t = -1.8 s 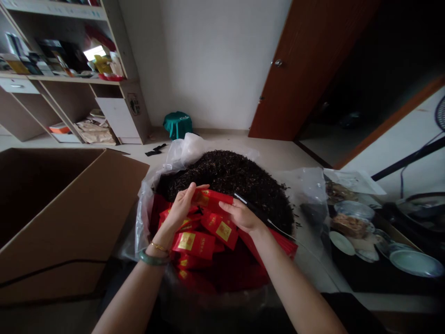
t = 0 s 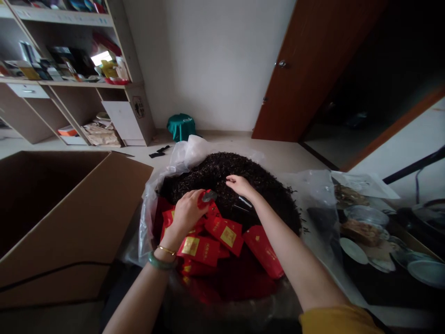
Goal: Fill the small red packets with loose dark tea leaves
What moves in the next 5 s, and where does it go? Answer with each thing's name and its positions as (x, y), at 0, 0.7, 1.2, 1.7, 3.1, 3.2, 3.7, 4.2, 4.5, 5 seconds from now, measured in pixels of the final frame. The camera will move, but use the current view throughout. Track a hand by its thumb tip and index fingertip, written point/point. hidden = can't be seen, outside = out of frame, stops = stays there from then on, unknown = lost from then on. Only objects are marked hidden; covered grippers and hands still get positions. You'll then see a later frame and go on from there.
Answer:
small red packet with gold label: (204, 199) (202, 197) (199, 198) (198, 197) (199, 194) (199, 194) (198, 200) (206, 190) (206, 198) (207, 201)
left hand: (206, 203)/(205, 192) (204, 200)/(204, 189) (204, 199)/(200, 189) (204, 199)/(198, 187) (205, 197)/(198, 186) (204, 196)/(198, 185) (202, 197)/(197, 184) (211, 200)/(201, 184) (214, 204)/(206, 198) (217, 207)/(206, 200)
right hand: (223, 183)/(224, 178) (222, 196)/(218, 194) (207, 185)/(203, 182) (212, 175)/(206, 172) (209, 182)/(202, 176) (211, 179)/(207, 177) (205, 194)/(204, 188) (211, 185)/(212, 187) (208, 195)/(213, 200) (207, 202)/(212, 203)

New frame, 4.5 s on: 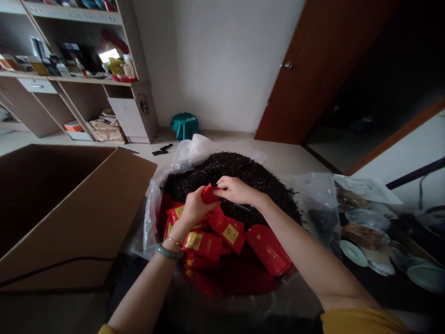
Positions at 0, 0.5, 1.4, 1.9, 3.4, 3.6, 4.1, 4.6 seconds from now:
small red packet with gold label: (210, 196) (211, 198) (218, 211) (221, 213) (221, 221) (222, 221) stops
black corded handheld heat sealer: (247, 208) (247, 208) (247, 208) (247, 208) (236, 201) stops
left hand: (218, 201)/(210, 195) (220, 204)/(210, 198) (220, 194)/(215, 198) (231, 209)/(228, 207) (237, 217)/(232, 213) stops
right hand: (212, 192)/(217, 198) (211, 199)/(216, 200) (222, 197)/(222, 196) (227, 191)/(226, 192) (229, 208)/(224, 202) (230, 214)/(224, 199) (229, 209)/(223, 202) (230, 209)/(224, 204)

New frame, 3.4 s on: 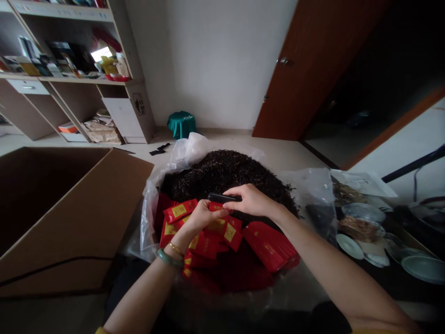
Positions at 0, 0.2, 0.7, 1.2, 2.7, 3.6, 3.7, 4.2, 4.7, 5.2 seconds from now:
small red packet with gold label: (216, 219) (218, 219) (218, 221) (220, 222) (232, 225) (212, 222) stops
small red packet with gold label: hidden hidden hidden hidden (267, 245) (266, 240) (266, 239) (245, 226) (229, 206) (226, 204)
black corded handheld heat sealer: (229, 199) (230, 200) (228, 200) (229, 200) (262, 207) stops
left hand: (232, 214)/(228, 211) (233, 216)/(229, 210) (233, 216)/(230, 208) (234, 216)/(230, 208) (222, 195)/(217, 211) (207, 204)/(205, 200) (207, 201)/(207, 199) (233, 221)/(233, 210) (223, 204)/(222, 209) (218, 203)/(219, 204)
right hand: (225, 206)/(220, 200) (225, 212)/(220, 197) (224, 207)/(219, 200) (225, 207)/(220, 203) (221, 196)/(223, 201) (262, 248)/(259, 243) (266, 245)/(262, 246) (247, 222)/(242, 229) (242, 201)/(238, 186) (230, 202)/(234, 211)

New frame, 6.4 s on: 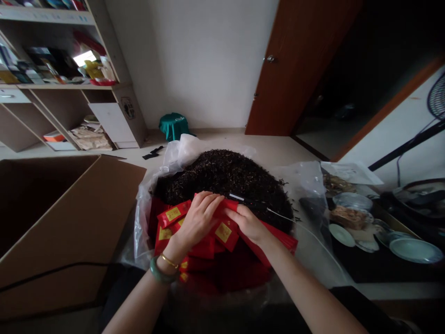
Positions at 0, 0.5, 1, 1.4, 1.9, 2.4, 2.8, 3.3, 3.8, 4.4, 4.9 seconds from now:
small red packet with gold label: (224, 208) (219, 208) (202, 196) (192, 189) (193, 191) (195, 191) (200, 195) (200, 194) (199, 192) (197, 191) (194, 190)
left hand: (218, 214)/(225, 197) (215, 214)/(219, 198) (205, 202)/(201, 189) (200, 197)/(191, 184) (201, 198)/(193, 185) (202, 198)/(194, 184) (207, 203)/(199, 187) (207, 202)/(199, 187) (205, 200)/(197, 187) (202, 200)/(195, 186) (202, 198)/(193, 184)
right hand: (222, 207)/(213, 207) (219, 205)/(208, 213) (225, 173)/(222, 170) (201, 187)/(201, 172) (209, 189)/(206, 182) (218, 182)/(210, 179) (215, 193)/(203, 190) (209, 191)/(198, 181) unknown

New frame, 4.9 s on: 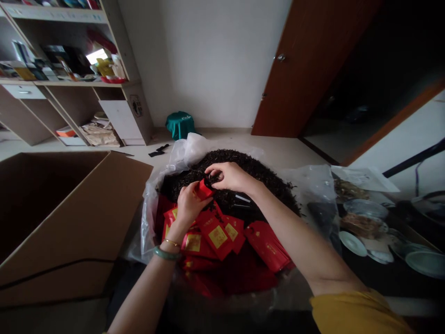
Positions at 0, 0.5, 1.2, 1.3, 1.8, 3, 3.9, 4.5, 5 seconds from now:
small red packet with gold label: (204, 190) (203, 191) (206, 193) (205, 192) (206, 193) (207, 195) (214, 194) (213, 195) (213, 199)
left hand: (210, 197)/(200, 183) (211, 195)/(201, 180) (211, 198)/(203, 180) (213, 196)/(203, 180) (210, 199)/(203, 180) (216, 200)/(211, 193) (222, 201)/(215, 200) (222, 200)/(215, 200) (219, 196)/(216, 195)
right hand: (215, 186)/(205, 176) (212, 184)/(208, 180) (211, 197)/(207, 188) (214, 193)/(208, 183) (210, 198)/(209, 194) (207, 201)/(212, 197) (216, 197)/(217, 195) (212, 196)/(212, 195) (214, 190)/(216, 185)

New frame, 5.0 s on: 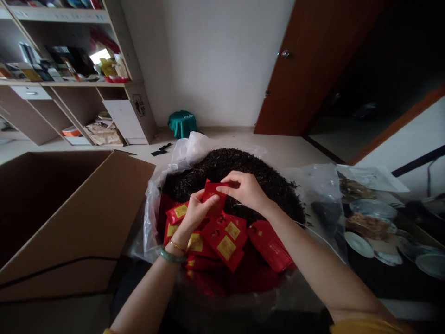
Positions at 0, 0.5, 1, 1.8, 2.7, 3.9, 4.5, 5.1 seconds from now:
small red packet with gold label: (214, 198) (214, 202) (209, 196) (215, 204) (215, 206) (212, 207) (208, 216) (205, 225)
black corded handheld heat sealer: hidden hidden (252, 203) (226, 191) (228, 192) (257, 207) stops
left hand: (220, 195)/(218, 194) (219, 195)/(217, 188) (219, 194)/(216, 191) (228, 205)/(222, 203) (228, 206)/(223, 205) (215, 189)/(206, 202) (214, 194)/(206, 206) (212, 204)/(214, 198)
right hand: (216, 189)/(218, 184) (214, 190)/(216, 192) (247, 208)/(245, 196) (224, 200)/(216, 183) (226, 197)/(218, 186) (232, 194)/(230, 187) (247, 219)/(243, 215) (260, 232)/(250, 224)

